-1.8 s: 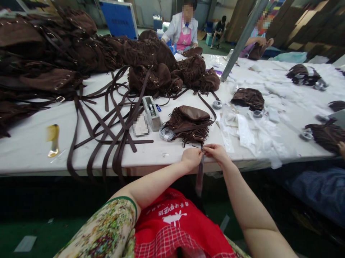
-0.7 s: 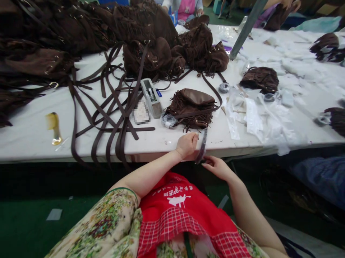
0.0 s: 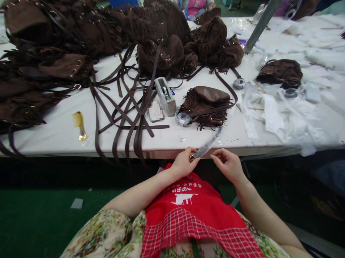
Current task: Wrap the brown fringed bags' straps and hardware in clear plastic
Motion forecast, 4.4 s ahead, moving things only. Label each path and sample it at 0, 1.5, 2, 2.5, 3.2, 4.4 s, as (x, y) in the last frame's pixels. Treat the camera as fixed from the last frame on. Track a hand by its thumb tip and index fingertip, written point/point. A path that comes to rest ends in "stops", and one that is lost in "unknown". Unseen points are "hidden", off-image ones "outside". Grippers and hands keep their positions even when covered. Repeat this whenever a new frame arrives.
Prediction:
brown strap in clear plastic sleeve: (205, 147) (220, 142) (215, 140) (212, 136) (207, 138) (209, 141)
left hand: (199, 159)/(197, 154) (210, 144)/(218, 142) (209, 143)/(214, 144) (215, 140)/(212, 139) (208, 145)/(207, 144) (208, 146)/(209, 145)
right hand: (210, 156)/(209, 155) (217, 142)/(218, 148) (217, 145)/(216, 151) (213, 150)/(207, 148) (213, 143)/(211, 145) (213, 141)/(206, 148)

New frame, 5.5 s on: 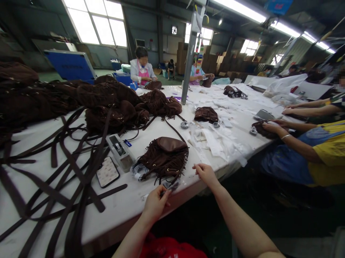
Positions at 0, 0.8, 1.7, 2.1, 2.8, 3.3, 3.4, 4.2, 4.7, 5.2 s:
small paper strip: hidden hidden (196, 145) (192, 143) (197, 161) (195, 155) (197, 157) (178, 198) (173, 193) (172, 208)
left hand: (171, 190)/(168, 196) (168, 188)/(165, 195) (169, 190)/(165, 194) (169, 190)/(165, 195) (169, 191)/(166, 195) (167, 186)/(164, 193) (167, 186)/(165, 193) (164, 182)/(166, 187) (169, 188)/(170, 195) (169, 190)/(166, 199)
right hand: (195, 165)/(193, 169) (199, 140)/(198, 138) (200, 139)/(200, 139) (194, 142)/(195, 143) (203, 166)/(204, 166) (200, 162)/(201, 160) (200, 166)/(201, 162) (178, 200)/(179, 202) (174, 197)/(174, 197) (177, 197)/(172, 185)

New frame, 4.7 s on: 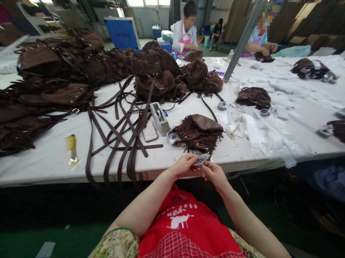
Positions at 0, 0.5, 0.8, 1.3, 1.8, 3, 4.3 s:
small paper strip: (201, 163) (199, 173) (194, 172) (193, 171) (195, 167) (197, 161) (195, 158)
left hand: (200, 157)/(198, 163) (199, 159)/(194, 165) (198, 158)/(195, 165) (200, 158)/(194, 165) (197, 154)/(192, 158) (200, 162)/(197, 164) (199, 161)/(194, 164)
right hand: (202, 166)/(200, 167) (204, 167)/(202, 156) (200, 164)/(199, 161) (199, 165)/(199, 160) (201, 169)/(196, 160) (197, 155)/(199, 158) (200, 160)/(198, 161)

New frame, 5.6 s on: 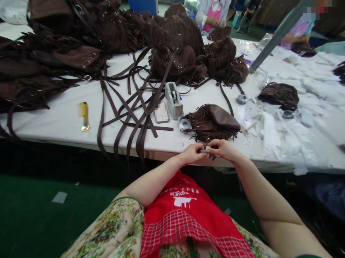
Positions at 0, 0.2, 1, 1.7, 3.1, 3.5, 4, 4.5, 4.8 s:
left hand: (208, 155)/(203, 155) (208, 153)/(203, 154) (206, 152)/(201, 149) (206, 153)/(204, 156) (203, 150)/(203, 153) stops
right hand: (206, 151)/(207, 149) (206, 149)/(208, 150) (206, 146)/(206, 148) (207, 147)/(208, 148) (176, 103)/(177, 105) (177, 109)/(180, 111) (193, 116)/(195, 118) (212, 153)/(206, 154) (206, 153)/(205, 156)

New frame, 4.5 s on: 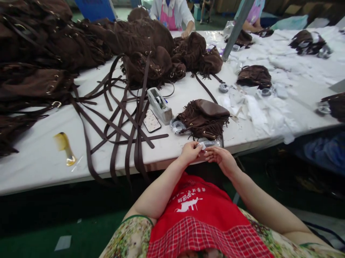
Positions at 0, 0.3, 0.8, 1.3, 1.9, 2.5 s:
brown strap in clear plastic sleeve: (208, 145) (208, 145) (208, 145) (206, 145) (207, 145) (206, 153)
small paper strip: (202, 145) (203, 146) (203, 145) (201, 145) (202, 146) (207, 156)
left hand: (203, 146)/(203, 149) (203, 146)/(203, 150) (204, 145)/(203, 149) (201, 141)/(200, 147) (201, 143)/(199, 142) (181, 138)/(181, 144)
right hand: (212, 148)/(206, 150) (207, 150)/(206, 152) (203, 147)/(206, 153) (202, 150)/(203, 153) (205, 151)/(209, 157) (216, 136)/(216, 137)

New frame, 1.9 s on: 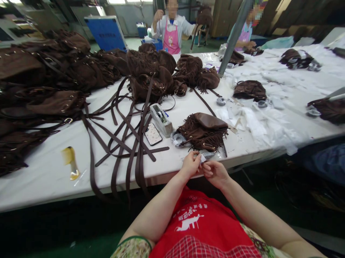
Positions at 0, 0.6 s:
brown strap in clear plastic sleeve: (207, 157) (207, 165)
small paper strip: (203, 158) (208, 169)
left hand: (201, 155)/(199, 154) (181, 151)/(181, 157)
right hand: (205, 164)/(209, 170) (216, 149)/(217, 149)

